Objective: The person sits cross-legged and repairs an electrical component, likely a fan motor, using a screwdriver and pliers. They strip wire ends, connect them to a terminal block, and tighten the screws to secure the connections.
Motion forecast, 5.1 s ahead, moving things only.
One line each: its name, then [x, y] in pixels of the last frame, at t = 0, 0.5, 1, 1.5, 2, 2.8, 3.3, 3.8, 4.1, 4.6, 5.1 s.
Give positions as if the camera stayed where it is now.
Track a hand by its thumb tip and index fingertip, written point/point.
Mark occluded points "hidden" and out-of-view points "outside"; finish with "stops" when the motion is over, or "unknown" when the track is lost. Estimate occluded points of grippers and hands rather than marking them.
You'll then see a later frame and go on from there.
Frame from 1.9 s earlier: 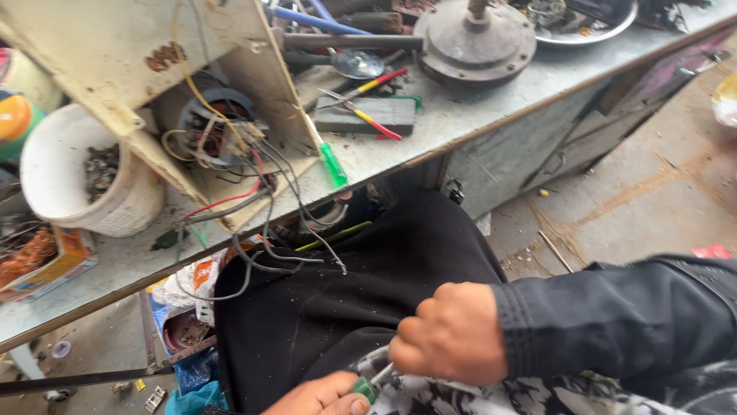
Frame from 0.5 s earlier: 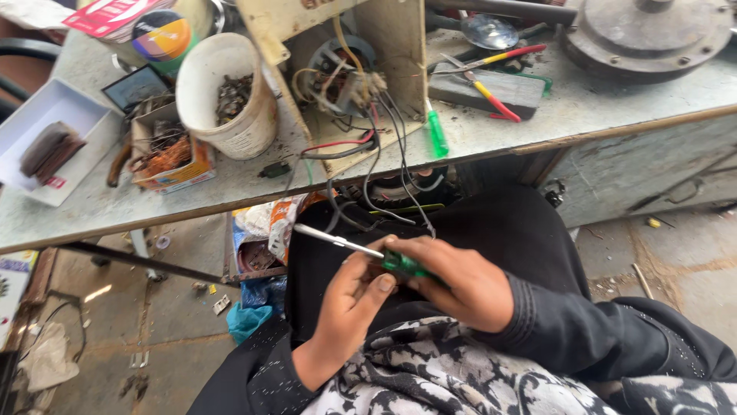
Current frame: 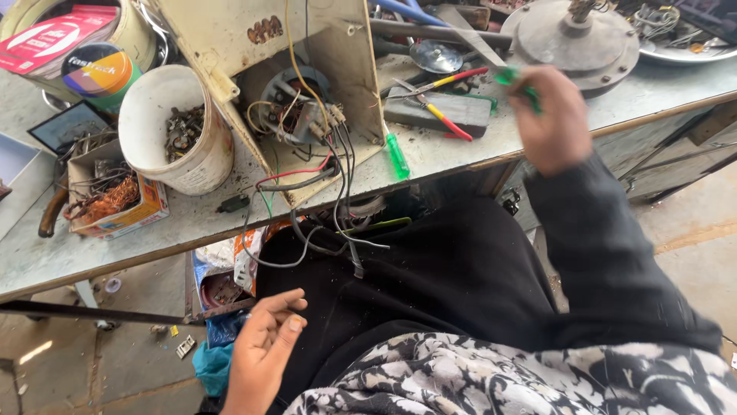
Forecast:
large green-handled screwdriver: [502, 71] [472, 82] [484, 104] stops
green screwdriver with yellow collar: hidden hidden [537, 104] [379, 278] [370, 311] [314, 175] [312, 167] [311, 167] [304, 164] [307, 169] [316, 171]
bunch of wires with terminal block: [317, 196] [317, 196] [317, 196] [317, 196] [317, 196] [289, 196] [286, 197] [285, 201] [298, 219] [283, 188] [306, 204]
left hand: [298, 320]/[302, 295] [314, 317]/[316, 295] [322, 310]/[326, 290] [326, 313]/[328, 279] [309, 323]/[314, 307] [259, 202]/[252, 178] [245, 202]/[251, 180] [248, 203]/[256, 189] [276, 218]/[286, 208] [231, 162]/[218, 135] [258, 146]/[221, 105]
right hand: [517, 100]/[518, 90] [495, 111]/[490, 101] [580, 122]/[581, 109] [446, 260]/[429, 241] [401, 322]/[378, 300] [326, 195]/[330, 174] [322, 188]/[329, 172] [318, 186]/[326, 172] [324, 194]/[319, 172] [312, 183]/[327, 167] [317, 185]/[331, 169]

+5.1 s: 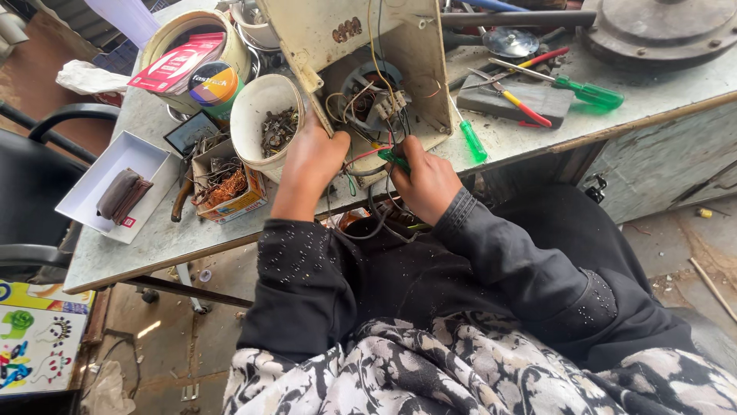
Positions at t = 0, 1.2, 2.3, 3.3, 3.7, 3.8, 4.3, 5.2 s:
green screwdriver with yellow collar: [389, 156] [378, 146] [389, 147] [518, 152] [536, 154] [534, 153] [515, 162] [409, 149]
cream plastic motor housing: [366, 63] [369, 51] [367, 57] [383, 79] stops
bunch of wires with terminal block: [368, 179] [368, 179] [368, 179] [368, 179] [402, 179] [404, 177] [387, 173] [401, 202]
small white cylindrical capacitor: hidden hidden hidden hidden hidden hidden [329, 224] [397, 176]
left hand: [338, 138]/[306, 106] [340, 133]/[299, 104] [339, 132]/[301, 105] [365, 179]/[376, 153] [371, 173]/[371, 140] [372, 173]/[371, 138] [343, 220]/[324, 204] [389, 214]/[391, 193]
right hand: [391, 168]/[403, 153] [395, 174]/[390, 153] [392, 157]/[405, 147] [521, 172]/[520, 139] [538, 174]/[537, 141] [537, 175]/[535, 142] [516, 180]/[515, 151] [423, 172]/[417, 143]

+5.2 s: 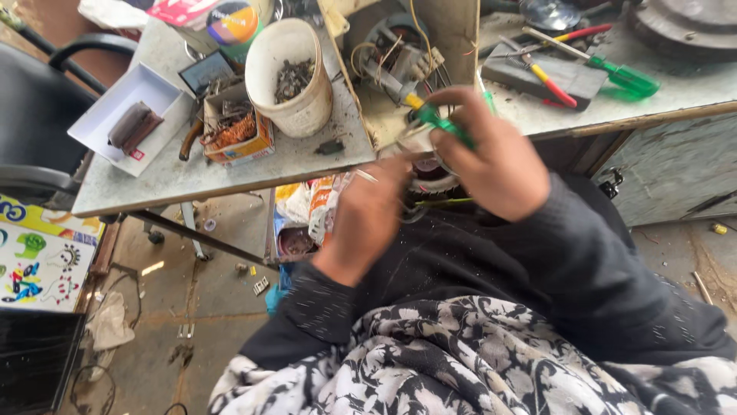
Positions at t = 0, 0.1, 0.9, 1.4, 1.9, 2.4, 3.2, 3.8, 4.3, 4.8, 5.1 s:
green screwdriver with yellow collar: [428, 114] [414, 130] [412, 115] [411, 117] [410, 117] [411, 117] [401, 114] [403, 110] [402, 110] [396, 111] [392, 104]
cream plastic motor housing: [405, 48] [405, 48] [405, 9] [399, 13] [401, 13] [400, 12] [402, 13] [395, 16] [394, 17] [395, 12] [397, 11]
left hand: [398, 183]/[403, 162] [443, 217]/[460, 203] [382, 116]/[331, 64] [372, 112]/[334, 69] [372, 112]/[335, 70] [373, 112]/[335, 71] [387, 116]/[339, 77] [370, 113]/[335, 74] stops
right hand: [441, 141]/[438, 109] [414, 142]/[417, 113] [408, 129]/[421, 110] [407, 132]/[422, 113] [407, 130]/[420, 111] [408, 130]/[419, 110] [404, 144]/[401, 115] [400, 118]/[405, 103] [399, 118]/[408, 109] [397, 120]/[401, 102] [402, 129]/[397, 105]

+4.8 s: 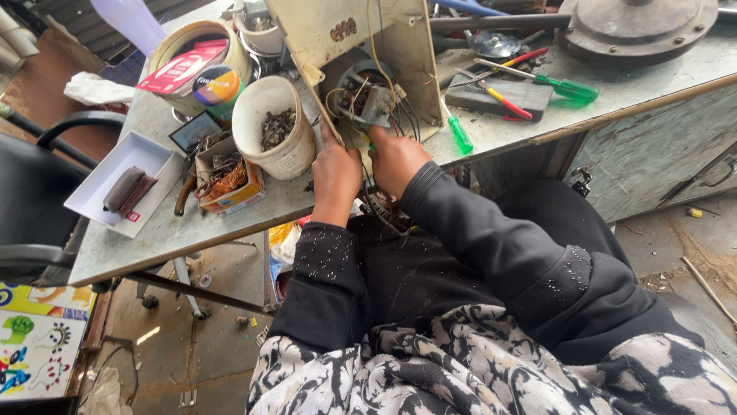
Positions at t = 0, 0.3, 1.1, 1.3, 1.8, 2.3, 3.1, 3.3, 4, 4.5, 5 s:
green screwdriver with yellow collar: [371, 144] [367, 139] [366, 146] [360, 135] [373, 131] [487, 129] [467, 61] stops
red and yellow pliers: [496, 80] [496, 80] [496, 80] [496, 80] [496, 80] [496, 80] [496, 80] [496, 80] outside [561, 91] [447, 177]
bunch of wires with terminal block: [380, 202] [380, 202] [380, 202] [380, 202] [380, 202] [394, 179] [393, 175] [391, 174] [382, 176] [398, 179] [403, 164]
left hand: [350, 147]/[314, 116] [351, 149]/[314, 119] [347, 146]/[313, 118] [348, 144]/[313, 118] [350, 143]/[316, 114] [361, 167]/[348, 174] [358, 182]/[360, 178] [359, 184]/[356, 179] [356, 169]/[356, 162] [375, 183]/[365, 170] [422, 203]/[418, 181]
right hand: [373, 152]/[375, 136] [378, 159]/[371, 140] [372, 151]/[373, 138] [367, 154]/[372, 144] [365, 139]/[373, 143] [482, 143]/[480, 123] [542, 105]/[544, 92] [514, 112]/[528, 97] [608, 10]/[586, 32] [527, 134]/[519, 144] [466, 204]/[452, 218]

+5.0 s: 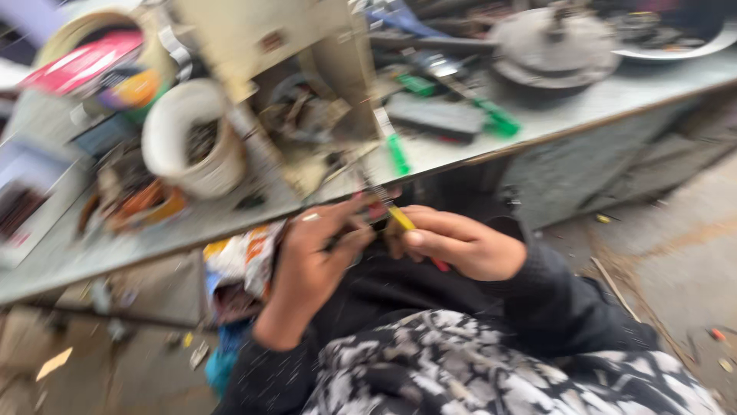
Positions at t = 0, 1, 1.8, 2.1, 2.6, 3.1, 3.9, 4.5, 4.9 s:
red and yellow pliers: [389, 210] [378, 205] [333, 162] [328, 156] [317, 153] [319, 154] [428, 129] [416, 84] [433, 90]
bunch of wires with terminal block: [346, 190] [332, 194] [343, 201] [340, 195] [336, 198] [333, 205] [338, 202] [327, 213] [338, 200]
left hand: [366, 232]/[362, 208] [291, 192]/[291, 194] [317, 189]/[330, 197] [316, 185]/[323, 201] [312, 192]/[314, 208] [306, 195]/[308, 210] [299, 218]/[296, 221] [306, 258]/[308, 248] [314, 260]/[329, 240]
right hand: [410, 234]/[397, 247] [395, 241]/[374, 189] [331, 171]/[346, 174] [321, 163]/[336, 172] [309, 161]/[335, 172] [313, 158]/[331, 170] [422, 162]/[420, 116] [413, 105]/[421, 83] [337, 242]/[333, 196]

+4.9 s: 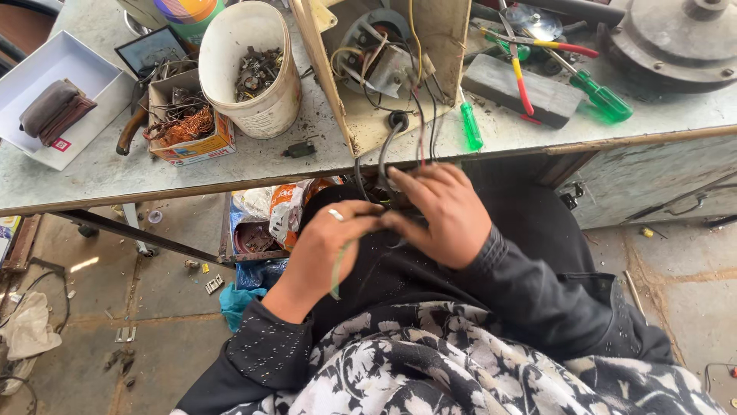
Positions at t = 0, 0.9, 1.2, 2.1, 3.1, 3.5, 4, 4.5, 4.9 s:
bunch of wires with terminal block: [397, 171] [399, 173] [386, 167] [428, 176] [448, 168] [439, 171] [429, 170] [417, 167] [428, 163]
left hand: [359, 233]/[381, 214] [342, 172]/[368, 157] [336, 168]/[353, 152] [402, 204]/[385, 164] [424, 156]/[410, 139] [411, 166]/[390, 134] [411, 160]/[391, 168] [394, 160]/[384, 162] [410, 56]/[391, 18]
right hand: [389, 217]/[395, 166] [444, 213]/[433, 186] [448, 204]/[434, 183] [458, 138]/[445, 134] [497, 140]/[482, 120] [488, 143]/[474, 126] [468, 154]/[457, 144] [457, 169]/[447, 150] [474, 146]/[473, 126]

